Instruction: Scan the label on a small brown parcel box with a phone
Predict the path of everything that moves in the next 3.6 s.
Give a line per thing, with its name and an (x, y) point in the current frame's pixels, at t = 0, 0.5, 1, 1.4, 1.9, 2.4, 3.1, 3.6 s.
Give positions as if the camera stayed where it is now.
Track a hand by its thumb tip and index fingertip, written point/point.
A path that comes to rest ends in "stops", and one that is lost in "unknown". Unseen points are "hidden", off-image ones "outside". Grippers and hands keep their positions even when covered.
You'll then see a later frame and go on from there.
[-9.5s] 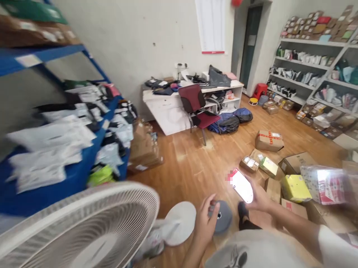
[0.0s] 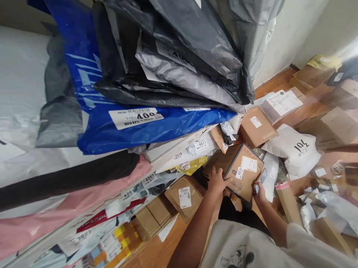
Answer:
smartphone: hidden hidden (236, 163) (209, 165) (234, 177) (232, 175) stops
flat brown parcel box with black edges and white labels: (243, 173) (237, 180) (230, 187) (214, 184) (222, 181) (221, 180) stops

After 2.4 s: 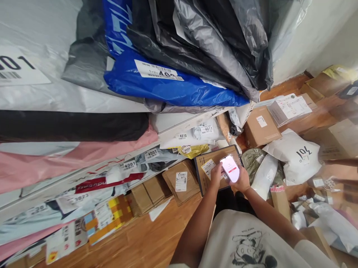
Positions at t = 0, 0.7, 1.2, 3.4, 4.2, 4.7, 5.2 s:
smartphone: (230, 168) (232, 167) (231, 166) (246, 192) (260, 192) (239, 191) (240, 191)
flat brown parcel box with black edges and white labels: (219, 170) (219, 170) (219, 169) (223, 164) stops
left hand: (222, 161)/(225, 163) (219, 170)/(219, 167) (220, 161)/(222, 162) (213, 189)/(214, 179) (223, 182)/(209, 173) (224, 183)/(204, 172) (225, 183)/(204, 171)
right hand: (230, 180)/(234, 166) (231, 180)/(236, 165) (231, 179)/(235, 165) (246, 210)/(244, 193) (269, 215)/(251, 186) (244, 193)/(238, 180) (244, 190)/(240, 182)

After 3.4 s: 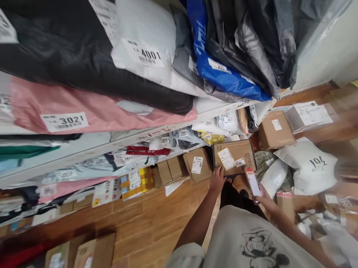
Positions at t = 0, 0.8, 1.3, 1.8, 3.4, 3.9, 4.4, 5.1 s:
smartphone: (253, 183) (267, 182) (247, 179) (248, 179) (248, 177) (249, 178) (244, 169) (244, 170)
left hand: (222, 178)/(224, 169) (232, 173)/(220, 163) (232, 175)/(216, 161) stops
right hand: (251, 198)/(251, 184) (274, 199)/(259, 177) (252, 180)/(247, 171) (252, 178)/(249, 173) (251, 177)/(249, 171) (251, 176)/(249, 173) (248, 165)/(243, 164) (246, 164)/(243, 166)

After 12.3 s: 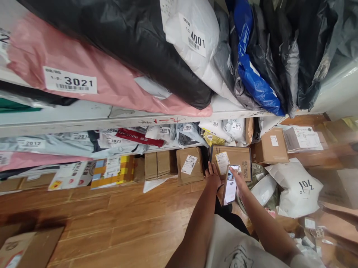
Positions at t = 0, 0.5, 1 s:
right hand: (229, 167)/(228, 167) (240, 170)/(225, 176) (239, 178)/(228, 181)

